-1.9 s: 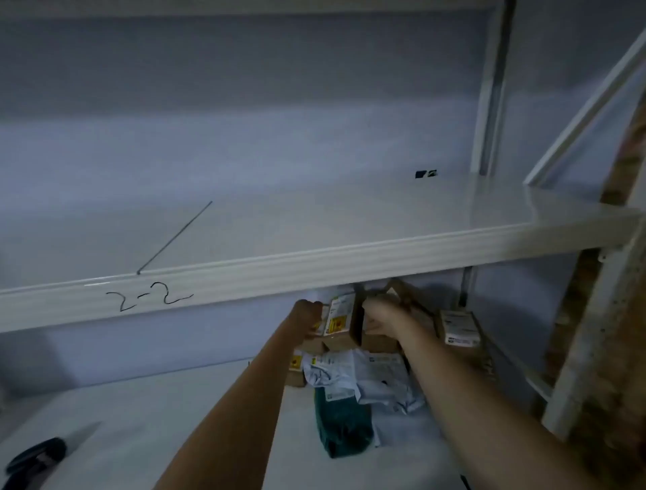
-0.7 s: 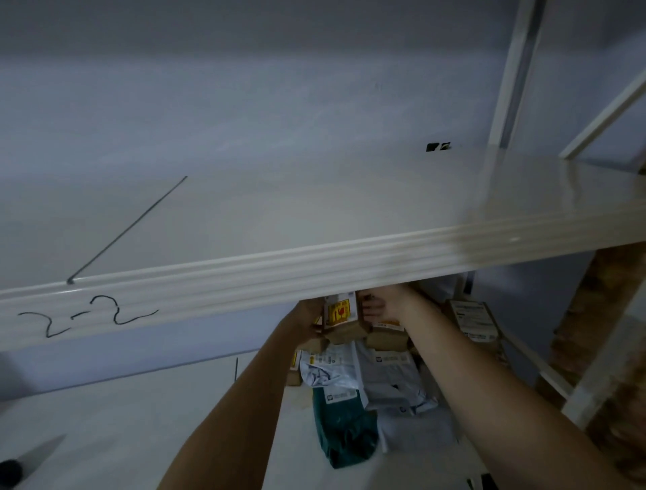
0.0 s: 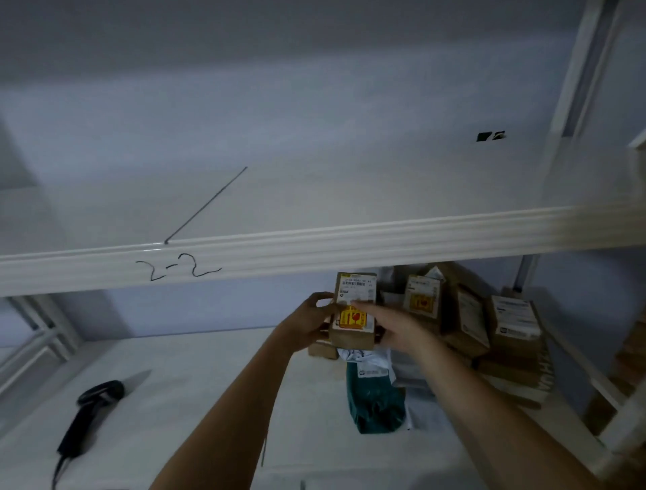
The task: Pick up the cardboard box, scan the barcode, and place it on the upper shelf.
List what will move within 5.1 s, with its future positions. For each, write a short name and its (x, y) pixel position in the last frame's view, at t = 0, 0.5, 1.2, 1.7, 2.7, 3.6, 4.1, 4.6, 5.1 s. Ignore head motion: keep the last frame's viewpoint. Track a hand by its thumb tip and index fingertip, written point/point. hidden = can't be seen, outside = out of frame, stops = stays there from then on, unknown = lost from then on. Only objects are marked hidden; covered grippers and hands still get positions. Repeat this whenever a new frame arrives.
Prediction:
small cardboard box with yellow sticker: (354, 309) (225, 351) (110, 379) (129, 365) (54, 392) (56, 382) (72, 387) (89, 404) (62, 400)
black corded barcode scanner: (88, 414) (88, 414) (88, 414) (92, 421) (5, 394) outside outside (38, 421) (27, 427)
left hand: (343, 308)/(337, 299) (188, 347)/(198, 348) (28, 427)/(35, 424) (74, 420)/(75, 422) (5, 392)/(8, 394) outside (14, 400)/(17, 394) (38, 427)/(45, 425) (24, 443)/(27, 444)
right hand: (350, 305)/(351, 308) (216, 354)/(233, 338) (97, 379)/(116, 368) (122, 365)/(131, 359) (52, 394)/(82, 378) (55, 381)/(84, 366) (67, 385)/(101, 373) (86, 397)/(116, 393) (64, 400)/(103, 382)

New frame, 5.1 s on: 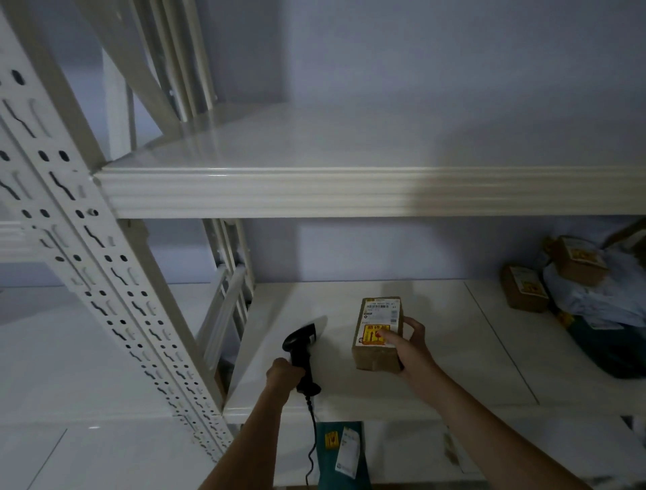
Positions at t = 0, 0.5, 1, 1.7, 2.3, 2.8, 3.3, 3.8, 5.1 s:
small cardboard box with yellow sticker: (378, 333) (356, 313) (364, 309) (261, 85) (237, 104) (230, 89) (233, 90) (227, 92) (227, 92)
left hand: (301, 373)/(293, 375) (352, 308)/(354, 296) (398, 356)/(376, 290) (228, 84)/(214, 24) (193, 115)/(199, 76) unknown
right hand: (376, 334)/(397, 319) (370, 291)/(351, 300) (401, 382)/(372, 302) (252, 91)/(248, 34) (232, 108)/(233, 90) (232, 99)/(237, 91) (236, 95)/(239, 77) (274, 65)/(288, 24) outside

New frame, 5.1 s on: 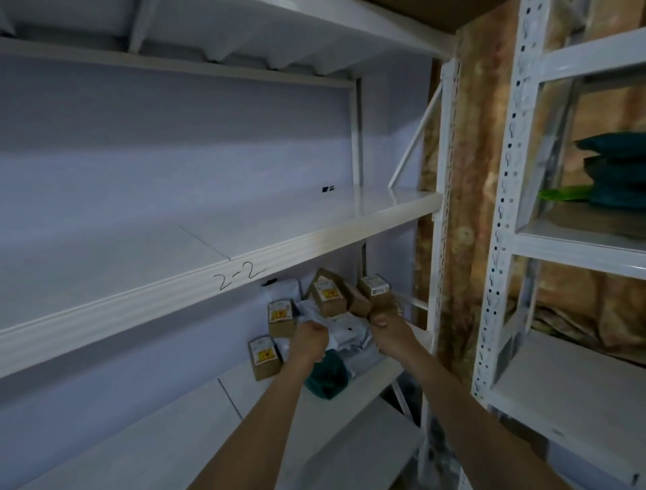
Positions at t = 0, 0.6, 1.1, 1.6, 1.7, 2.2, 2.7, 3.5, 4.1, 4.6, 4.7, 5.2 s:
small cardboard box with yellow sticker: (328, 296) (328, 296) (328, 299) (327, 302) (322, 306) (256, 348) (128, 441) outside outside outside stops
left hand: (323, 331)/(328, 330) (316, 299)/(319, 298) unknown
right hand: (374, 328)/(371, 337) (350, 277)/(349, 279) unknown

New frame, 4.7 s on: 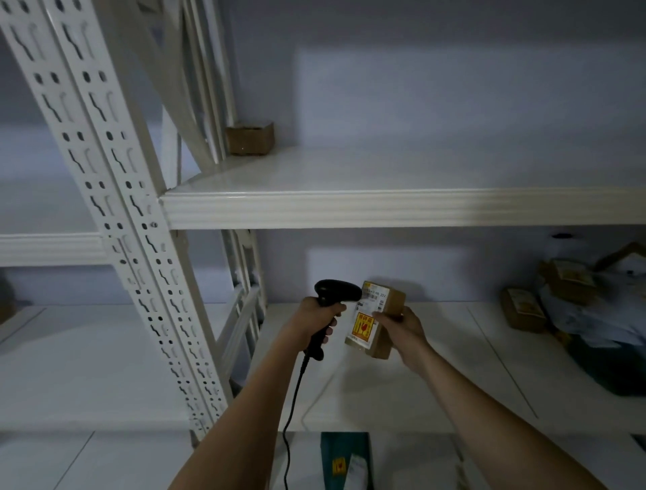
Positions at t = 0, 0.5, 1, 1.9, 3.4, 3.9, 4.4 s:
small cardboard box with yellow sticker: (376, 319) (378, 320) (376, 325) (376, 326) (361, 309) (392, 283) (331, 156)
black corded barcode scanner: (325, 315) (333, 317) (332, 320) (326, 329) (306, 377) stops
left hand: (343, 307)/(338, 316) (350, 309)/(345, 319) (349, 313)/(345, 322) (339, 332)/(336, 326) (336, 289)/(350, 290) (361, 259)/(387, 259) (315, 138)/(324, 112)
right hand: (372, 315)/(382, 307) (376, 316)/(384, 307) (373, 319)/(384, 311) (373, 321)/(382, 314) (373, 294)/(356, 299) (404, 246)/(382, 243) (361, 126)/(349, 124)

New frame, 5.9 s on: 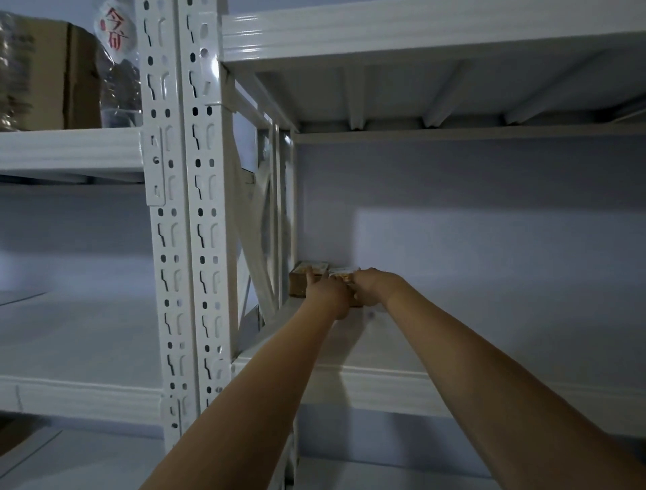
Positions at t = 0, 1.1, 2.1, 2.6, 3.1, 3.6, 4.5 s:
left hand: (333, 301)/(341, 283) (302, 290)/(311, 270) (325, 284)/(326, 261) (567, 346)/(594, 348) outside outside outside
right hand: (355, 290)/(359, 282) (343, 289)/(346, 269) (352, 270)/(370, 256) (616, 338)/(584, 325) outside outside outside

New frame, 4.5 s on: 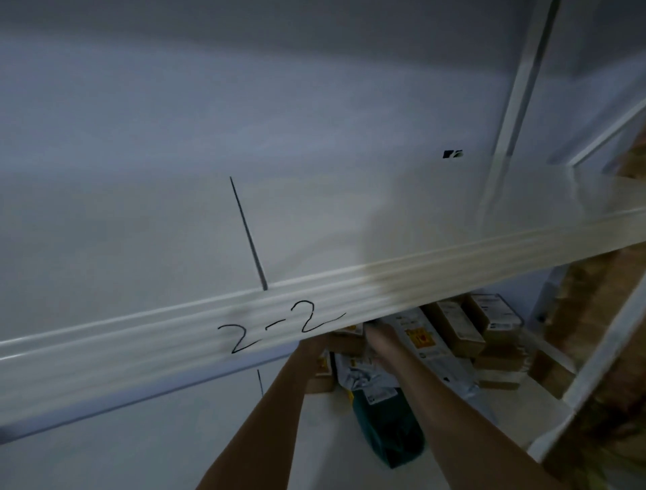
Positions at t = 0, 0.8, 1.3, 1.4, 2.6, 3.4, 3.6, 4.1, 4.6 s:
small cardboard box with yellow sticker: (346, 338) (334, 365) (225, 423) (188, 443) outside outside outside outside outside
left hand: (330, 335)/(337, 341) (348, 372)/(337, 352) (199, 450)/(205, 448) (134, 486)/(148, 482) outside outside outside outside outside
right hand: (362, 327)/(360, 334) (341, 361)/(335, 360) (217, 451)/(224, 429) (164, 484)/(181, 454) outside outside outside outside outside

